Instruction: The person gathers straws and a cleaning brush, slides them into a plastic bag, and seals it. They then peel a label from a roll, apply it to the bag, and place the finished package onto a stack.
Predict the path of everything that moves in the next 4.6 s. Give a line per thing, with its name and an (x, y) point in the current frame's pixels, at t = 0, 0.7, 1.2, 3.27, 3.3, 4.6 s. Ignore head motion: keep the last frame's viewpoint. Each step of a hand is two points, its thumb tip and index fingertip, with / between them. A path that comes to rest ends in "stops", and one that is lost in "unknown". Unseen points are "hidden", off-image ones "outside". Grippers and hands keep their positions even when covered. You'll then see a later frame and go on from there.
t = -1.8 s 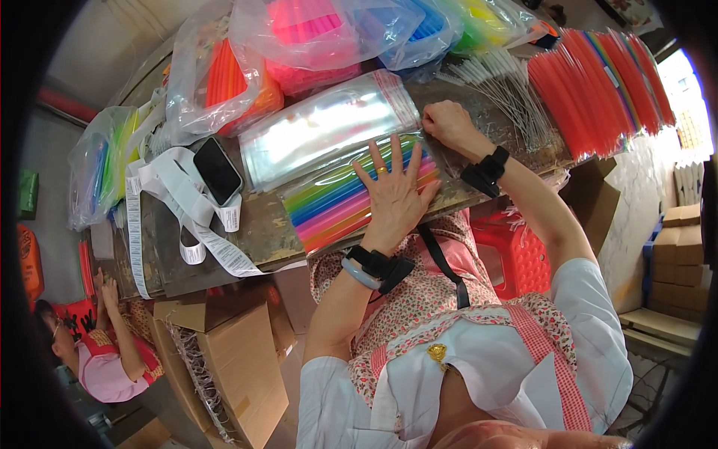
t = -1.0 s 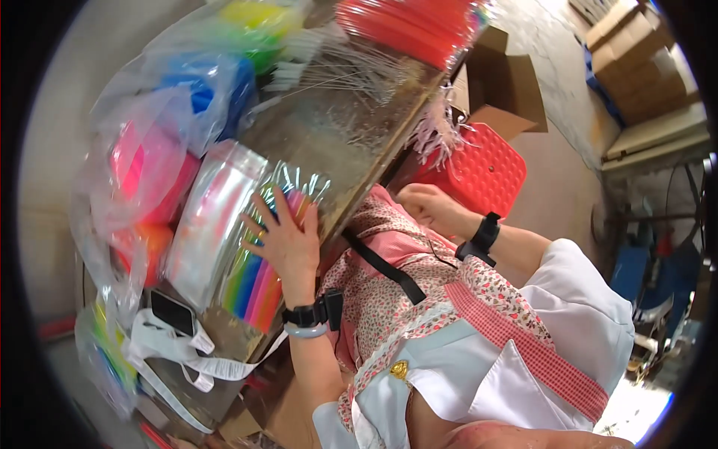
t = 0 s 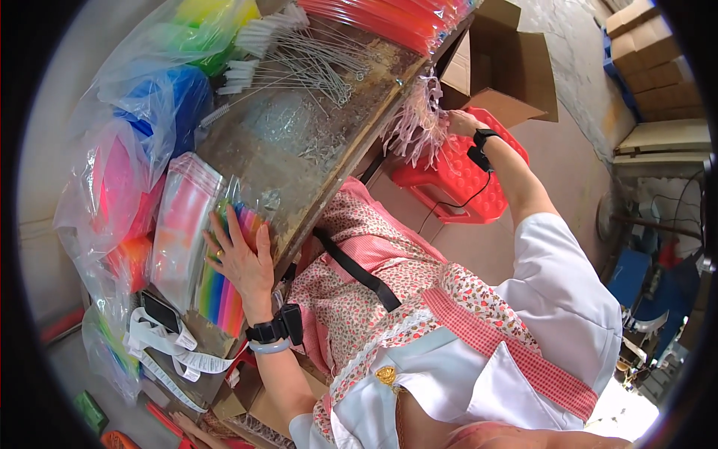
thin peel-off seal strip: (442, 118) (452, 102) hidden hidden hidden hidden
right hand: (448, 129)/(444, 122) (454, 120)/(452, 112) (434, 66)/(424, 49) (287, 214)/(278, 206) (287, 214)/(278, 206) (246, 192)/(240, 189)

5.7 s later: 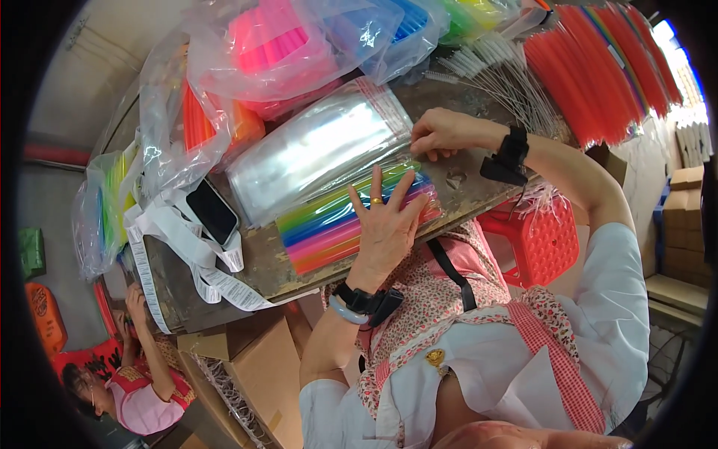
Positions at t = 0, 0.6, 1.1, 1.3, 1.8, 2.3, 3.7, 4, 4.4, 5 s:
clear pack of rainbow straws: (357, 217) (358, 217) (347, 221) (338, 227) (335, 258) (336, 264) (366, 230) (382, 245) (456, 280) (663, 132)
long white label strip: (179, 233) (179, 233) (179, 233) (179, 233) (188, 232) (192, 260) (175, 229) stops
small white label sticker: hidden hidden hidden hidden (264, 268) (266, 304) (359, 214) (367, 238) (400, 265) (648, 107)
left hand: (417, 212)/(426, 197) (418, 207)/(425, 194) (395, 191)/(389, 171) (376, 205)/(361, 185) (283, 282)/(282, 275) (285, 307)/(282, 292) (287, 239)/(271, 224) (285, 246)/(273, 233) (291, 220)/(290, 202) (410, 139)/(431, 129)
right hand: (416, 151)/(425, 153) (409, 149)/(416, 140) (413, 193)/(397, 157) (402, 197)/(386, 162) (379, 254)/(353, 235) (288, 305)/(270, 303) (407, 186)/(406, 153) (419, 187)/(416, 152) (507, 288)/(532, 233) (655, 174)/(667, 160)

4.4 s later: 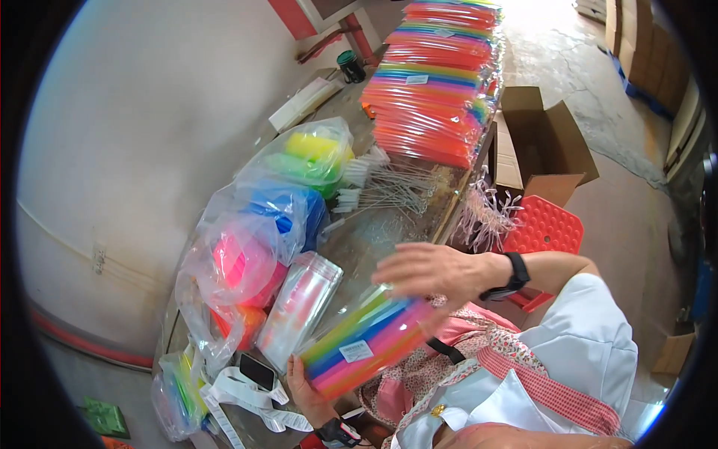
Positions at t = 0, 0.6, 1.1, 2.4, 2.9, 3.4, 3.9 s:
clear pack of rainbow straws: (365, 340) (403, 120) (435, 31) hidden hidden hidden hidden
small white label sticker: (356, 351) (397, 115) (434, 27) hidden hidden hidden hidden
bunch of orange straws: hidden hidden hidden hidden (222, 288) (213, 322) (278, 394)
left hand: (295, 357)/(294, 349) (309, 282)/(325, 267) (315, 328)/(324, 318) (327, 375)/(326, 371) (331, 374)/(328, 370) (330, 374)/(326, 370) (299, 385)/(285, 375)
right hand: (423, 324)/(384, 284) (476, 124)/(459, 108) (469, 44)/(461, 31) (234, 315)/(230, 316) (238, 310)/(240, 304) (227, 323)/(225, 318) (322, 394)/(306, 383)

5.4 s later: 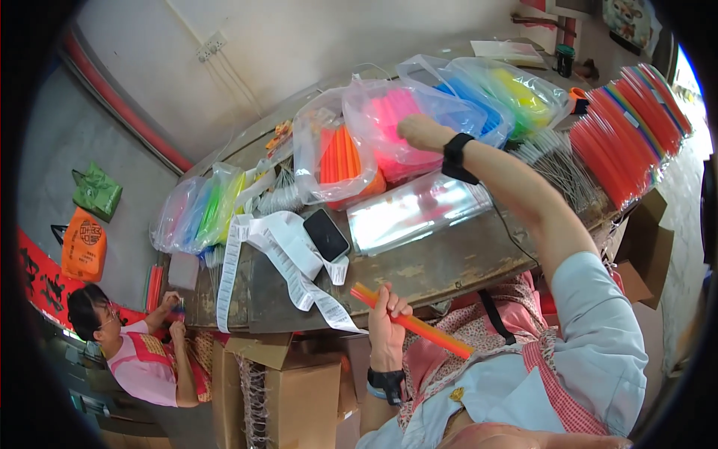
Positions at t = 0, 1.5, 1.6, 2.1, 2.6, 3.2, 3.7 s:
bunch of orange straws: (412, 322) (411, 318) (410, 307) (413, 299) (428, 282) (414, 278) (508, 202)
bunch of pink straws: (395, 116) (423, 147) (425, 175) (428, 221) (470, 259) (407, 262) (502, 183)
left hand: (380, 289)/(387, 286) (382, 284)/(388, 271) (384, 274)/(389, 260) (401, 268)/(402, 249) (442, 284)/(437, 266) (389, 255)/(382, 242) (407, 242)/(404, 224)
right hand: (403, 135)/(399, 135) (474, 182)/(459, 175) (482, 211)/(466, 201) (502, 241)/(480, 224) (491, 231)/(479, 219) (467, 265)/(451, 245) (541, 221)/(530, 200)

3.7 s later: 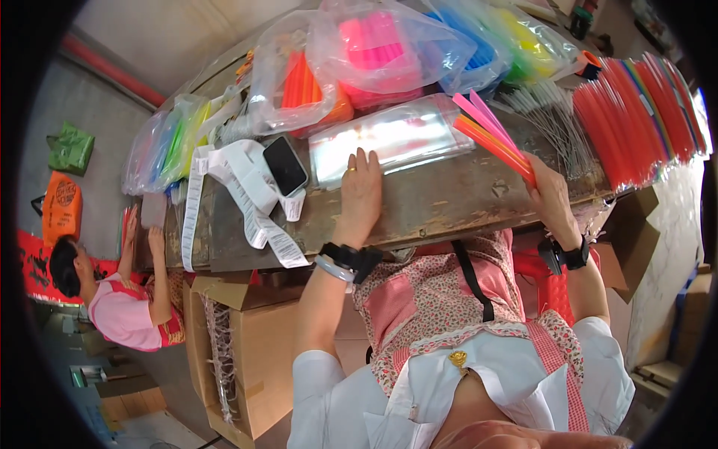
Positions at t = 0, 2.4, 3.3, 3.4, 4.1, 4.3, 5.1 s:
bunch of orange straws: (495, 149) (510, 191) stops
bunch of pink straws: (491, 127) (507, 178) stops
clear plastic packaging bag: (381, 157) (398, 198) (399, 198) stops
left hand: (374, 177)/(372, 156) (439, 203)/(430, 202) (446, 201)/(435, 204) (445, 201)/(434, 203) (441, 198)/(430, 199) (441, 200)/(430, 198) (435, 191)/(420, 189)

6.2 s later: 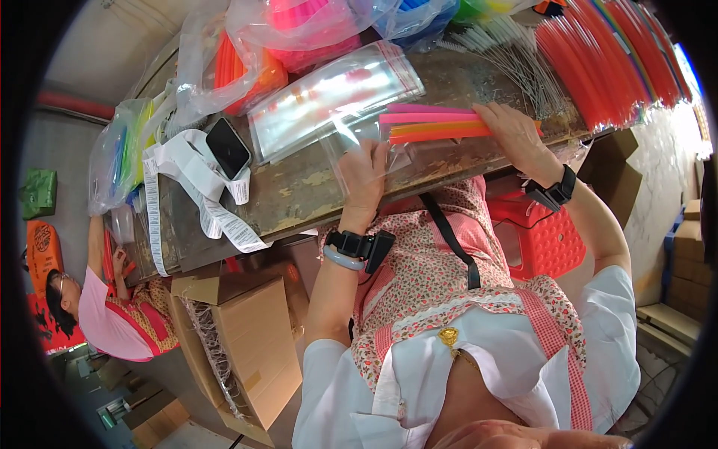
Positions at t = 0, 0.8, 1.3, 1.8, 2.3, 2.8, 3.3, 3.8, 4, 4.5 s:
bunch of orange straws: (462, 130) (462, 142) (449, 143) (439, 155) (442, 152) (437, 156) (432, 153) (421, 159) stops
bunch of pink straws: (449, 114) (450, 127) (443, 131) (435, 132) (469, 109) (437, 113) (426, 103) (415, 142) (416, 142) (413, 147)
clear plastic packaging bag: (365, 152) (365, 155) (366, 149) (363, 158) (363, 156) (362, 159) (352, 161) (342, 155) stops
left hand: (386, 144)/(377, 148) (373, 144)/(371, 150) (390, 156)/(383, 149) (398, 176)/(384, 146) (399, 177)/(382, 145) (400, 178)/(380, 144) (404, 180)/(379, 143) (284, 157)/(280, 139) (291, 170)/(279, 150) (379, 163)/(355, 136)
right hand: (493, 129)/(477, 106) (486, 130)/(472, 111) (463, 137)/(445, 116) (445, 128)/(437, 113) (470, 104)/(466, 98) (458, 146)/(456, 114) (430, 117)/(427, 83) (420, 175)/(410, 135) (419, 176)/(409, 134) (403, 168)/(396, 130)

